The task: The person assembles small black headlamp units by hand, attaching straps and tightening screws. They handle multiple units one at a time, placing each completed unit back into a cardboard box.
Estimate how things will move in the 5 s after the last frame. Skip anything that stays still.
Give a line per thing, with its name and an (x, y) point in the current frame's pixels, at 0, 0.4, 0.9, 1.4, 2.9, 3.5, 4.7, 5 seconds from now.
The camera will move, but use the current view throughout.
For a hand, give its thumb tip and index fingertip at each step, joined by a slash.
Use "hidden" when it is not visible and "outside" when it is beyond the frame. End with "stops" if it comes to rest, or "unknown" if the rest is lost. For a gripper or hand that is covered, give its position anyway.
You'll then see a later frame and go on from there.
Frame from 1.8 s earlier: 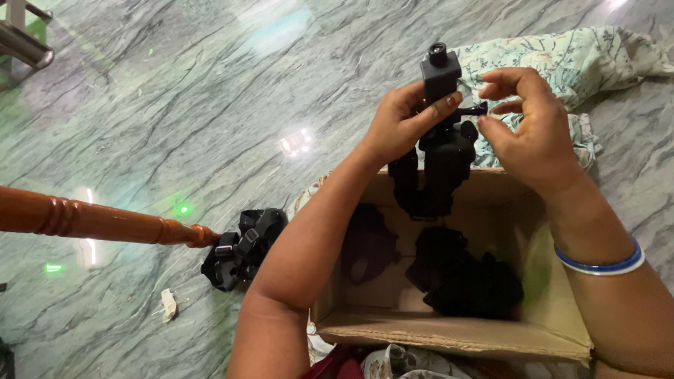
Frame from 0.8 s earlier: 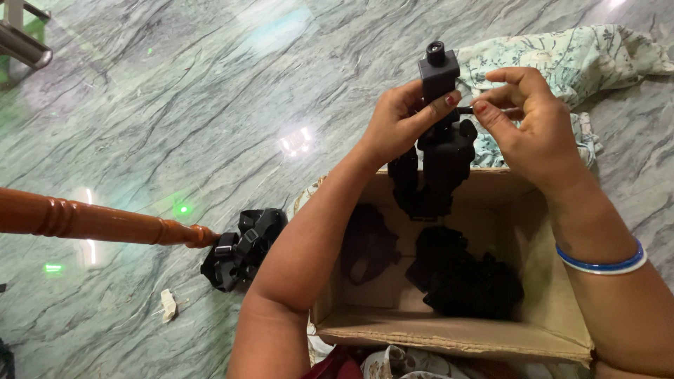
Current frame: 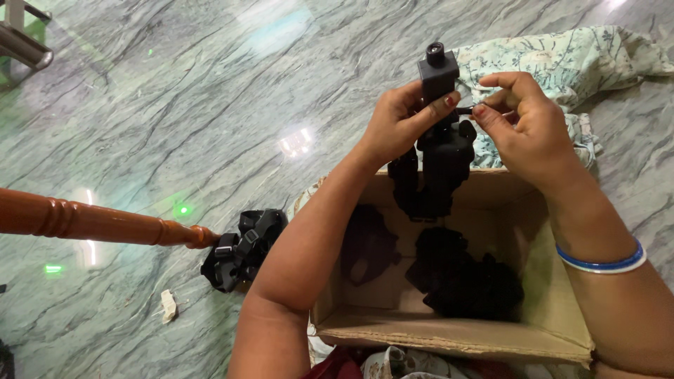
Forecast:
left hand: (451, 103)/(455, 92) (453, 106)/(456, 94) (452, 103)/(456, 93) (452, 105)/(454, 96) (451, 103)/(455, 91) (451, 102)/(454, 92) (434, 96)/(449, 97) (438, 99)/(452, 98)
right hand: (475, 112)/(484, 83) (477, 107)/(483, 79) (472, 120)/(485, 79) (476, 113)/(478, 82) (475, 116)/(488, 86) (482, 110)/(486, 90) (485, 105)/(492, 103) (472, 113)/(501, 98)

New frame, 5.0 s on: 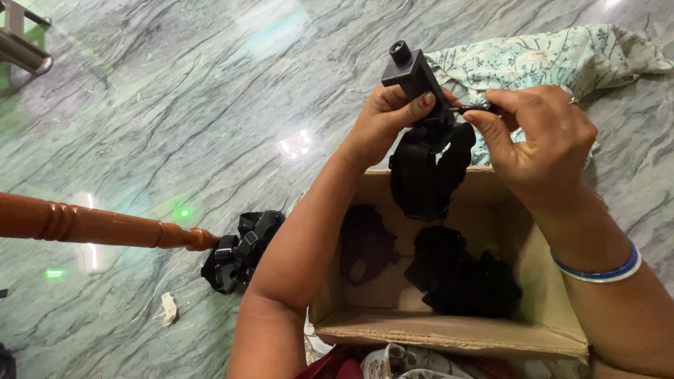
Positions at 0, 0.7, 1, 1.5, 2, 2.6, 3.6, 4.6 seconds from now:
right hand: (465, 114)/(494, 99) (474, 111)/(486, 94) (472, 113)/(485, 98) (514, 118)/(488, 95) (508, 116)/(480, 97) (467, 119)/(486, 96) stops

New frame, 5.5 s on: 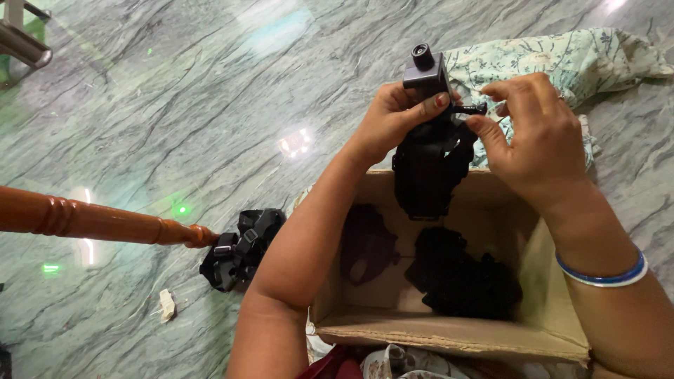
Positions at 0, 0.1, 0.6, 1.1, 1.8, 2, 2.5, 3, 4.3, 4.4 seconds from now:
black headlamp unit with strap and clamp mount: (433, 135) (432, 136) (429, 137) (438, 144) (443, 150) (442, 142) (452, 130) (460, 127) (438, 167) (436, 168)
left hand: (442, 101)/(455, 98) (442, 101)/(453, 99) (430, 88)/(449, 99) (453, 127)/(463, 105) (461, 137)/(466, 105) (455, 110)/(463, 103) (455, 99)/(457, 91) (459, 105)/(462, 98) (456, 150)/(453, 157) (456, 154)/(452, 158)
right hand: (472, 123)/(493, 101) (468, 119)/(485, 104) (456, 126)/(480, 109) (475, 108)/(497, 115) (484, 97)/(503, 124) (479, 108)/(498, 103) (461, 131)/(470, 105) (457, 132)/(473, 113) (489, 101)/(490, 82) (491, 104)/(485, 89)

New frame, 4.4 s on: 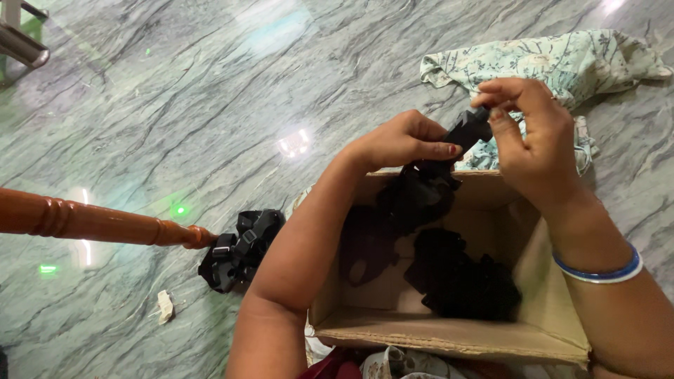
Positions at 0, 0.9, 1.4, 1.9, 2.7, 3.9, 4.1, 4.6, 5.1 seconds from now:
left hand: (456, 154)/(452, 157) (456, 152)/(450, 156) (458, 150)/(453, 153) (458, 149)/(454, 153) (458, 148)/(451, 152) (464, 148)/(457, 155) (464, 141)/(455, 154) (463, 144)/(458, 153) (457, 152)/(450, 155)
right hand: (492, 103)/(486, 88) (484, 103)/(499, 82) (504, 104)/(510, 81) (479, 99)/(499, 81) (496, 96)/(506, 81) (495, 103)/(525, 73) (502, 89)/(527, 72) (497, 100)/(522, 74) (495, 96)/(496, 95)

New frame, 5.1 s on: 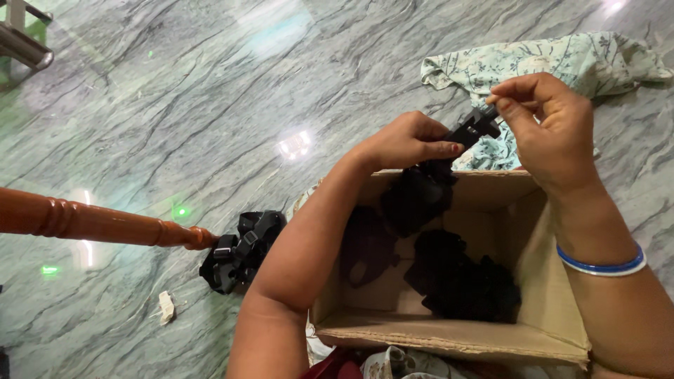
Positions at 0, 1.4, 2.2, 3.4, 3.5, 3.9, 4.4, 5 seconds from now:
black headlamp unit with strap and clamp mount: (436, 168) (451, 145) (452, 165) (455, 163) stops
left hand: (458, 151)/(451, 154) (447, 108)/(463, 104) (429, 88)/(446, 74) (439, 86)/(448, 72) (429, 88)/(441, 75) (424, 83)/(438, 62) (431, 86)/(435, 66) (410, 64)/(429, 60)
right hand: (496, 95)/(496, 94) (462, 129)/(465, 102) (449, 141)/(445, 122) (451, 140)/(451, 121) (453, 140)/(454, 120) stops

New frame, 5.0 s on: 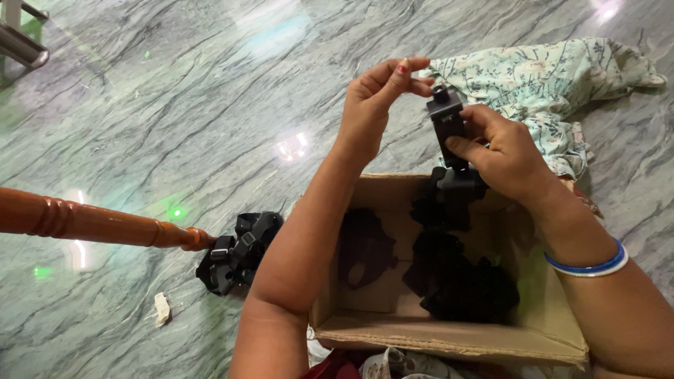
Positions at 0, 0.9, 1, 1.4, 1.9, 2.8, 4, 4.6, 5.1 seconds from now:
left hand: (406, 67)/(425, 63) (425, 88)/(435, 62) (437, 91)/(436, 66) (435, 90)/(432, 70) (440, 99)/(433, 65) (443, 96)/(442, 81) (428, 87)/(426, 75) (427, 83)/(428, 80) (437, 94)/(434, 80)
right hand: (450, 141)/(452, 121) (451, 142)/(451, 121) (449, 143)/(450, 121) (450, 144)/(451, 121) (451, 143)/(454, 120) (449, 142)/(453, 118) (455, 137)/(456, 111) (458, 134)/(463, 109) (453, 138)/(457, 115)

